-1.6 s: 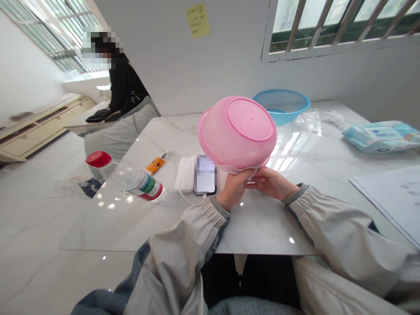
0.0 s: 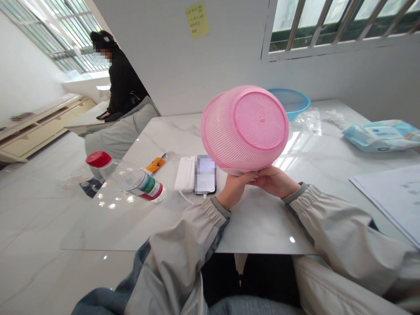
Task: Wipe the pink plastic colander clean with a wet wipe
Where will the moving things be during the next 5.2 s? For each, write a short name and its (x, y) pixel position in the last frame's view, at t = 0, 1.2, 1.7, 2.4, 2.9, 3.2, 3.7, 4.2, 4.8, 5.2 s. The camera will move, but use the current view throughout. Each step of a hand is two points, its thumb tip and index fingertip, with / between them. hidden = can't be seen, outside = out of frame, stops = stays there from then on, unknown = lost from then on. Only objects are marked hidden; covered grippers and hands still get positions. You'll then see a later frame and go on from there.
pink plastic colander: (245, 129) (254, 127) (242, 130) (242, 137) (241, 142) (243, 132) (247, 131) (232, 134) (252, 134) (259, 142)
white wet wipe: (241, 172) (256, 163) (253, 160) (255, 160) (258, 162) (262, 165) (264, 165) (258, 159) (277, 165) hidden
left hand: (261, 171)/(259, 161) (248, 160)/(240, 156) (248, 162)/(239, 155) (254, 164)/(246, 156) (258, 167)/(254, 157) (257, 166)/(251, 154) (256, 165)/(251, 154) (252, 160)/(245, 149) (265, 173)/(262, 160) (267, 180)/(267, 172)
right hand: (253, 173)/(243, 161) (272, 160)/(268, 147) (269, 150)/(269, 147) (266, 152)/(264, 147) (268, 155)/(267, 146) (269, 161)/(268, 145) (272, 161)/(272, 139) (266, 147)/(256, 152) (274, 148)/(272, 140) (279, 146)/(279, 143)

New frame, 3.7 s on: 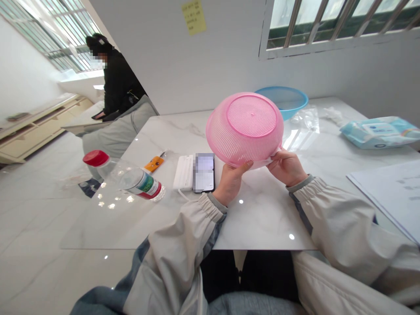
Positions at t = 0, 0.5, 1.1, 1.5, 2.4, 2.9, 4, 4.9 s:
pink plastic colander: (245, 129) (230, 132) (250, 132) (257, 139) (262, 147) (271, 132) (272, 135) (269, 135)
white wet wipe: (262, 163) (256, 156) (276, 163) hidden hidden hidden hidden hidden
left hand: (255, 162)/(250, 151) (250, 157)/(243, 147) (264, 170)/(260, 158) (266, 177)/(266, 169) (260, 178)/(264, 177) (253, 162)/(272, 166) (263, 168)/(272, 169) (252, 160)/(266, 170)
right hand: (271, 159)/(270, 136) (265, 145)/(254, 149) (272, 145)/(271, 138) (277, 144)/(277, 141) (283, 147)/(287, 144) (290, 142)/(292, 139) (292, 145)/(295, 140) (287, 144)/(289, 140)

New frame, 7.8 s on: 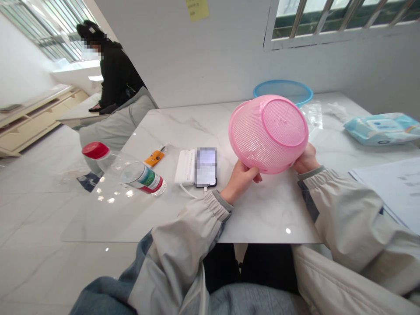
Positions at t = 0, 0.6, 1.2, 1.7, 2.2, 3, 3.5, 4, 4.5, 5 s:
left hand: (261, 170)/(260, 169) (274, 175)/(268, 173) (274, 176)/(269, 173) (273, 180)/(271, 175) (273, 181)/(271, 174) (263, 175)/(259, 178) (273, 171)/(273, 170) (271, 164)/(271, 164) stops

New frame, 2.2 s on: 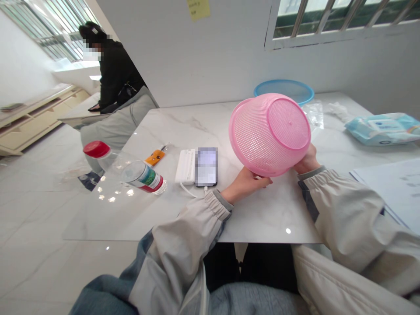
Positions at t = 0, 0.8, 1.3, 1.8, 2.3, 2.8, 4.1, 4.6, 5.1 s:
left hand: (274, 181)/(272, 174) (264, 175)/(260, 177) (274, 171)/(273, 170) (272, 164)/(271, 164) (272, 165)/(272, 166) (273, 165)/(272, 167) (273, 169)/(272, 169) (267, 168)/(268, 169) (270, 167)/(269, 169)

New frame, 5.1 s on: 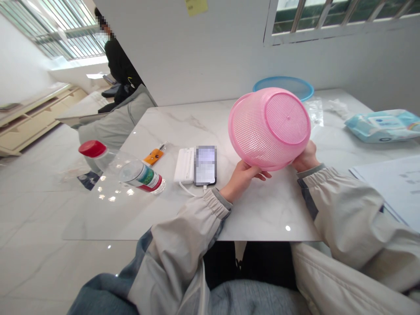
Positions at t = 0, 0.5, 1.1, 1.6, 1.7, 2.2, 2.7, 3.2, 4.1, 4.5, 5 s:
left hand: (269, 166)/(268, 167) (270, 166)/(269, 168) (267, 166)/(268, 168) (267, 167)/(268, 168) (267, 167)/(268, 169) (267, 167)/(268, 169) (268, 167)/(268, 168) (268, 167)/(268, 168) (268, 167)/(268, 169) (256, 165)/(255, 163) (277, 172)/(272, 166)

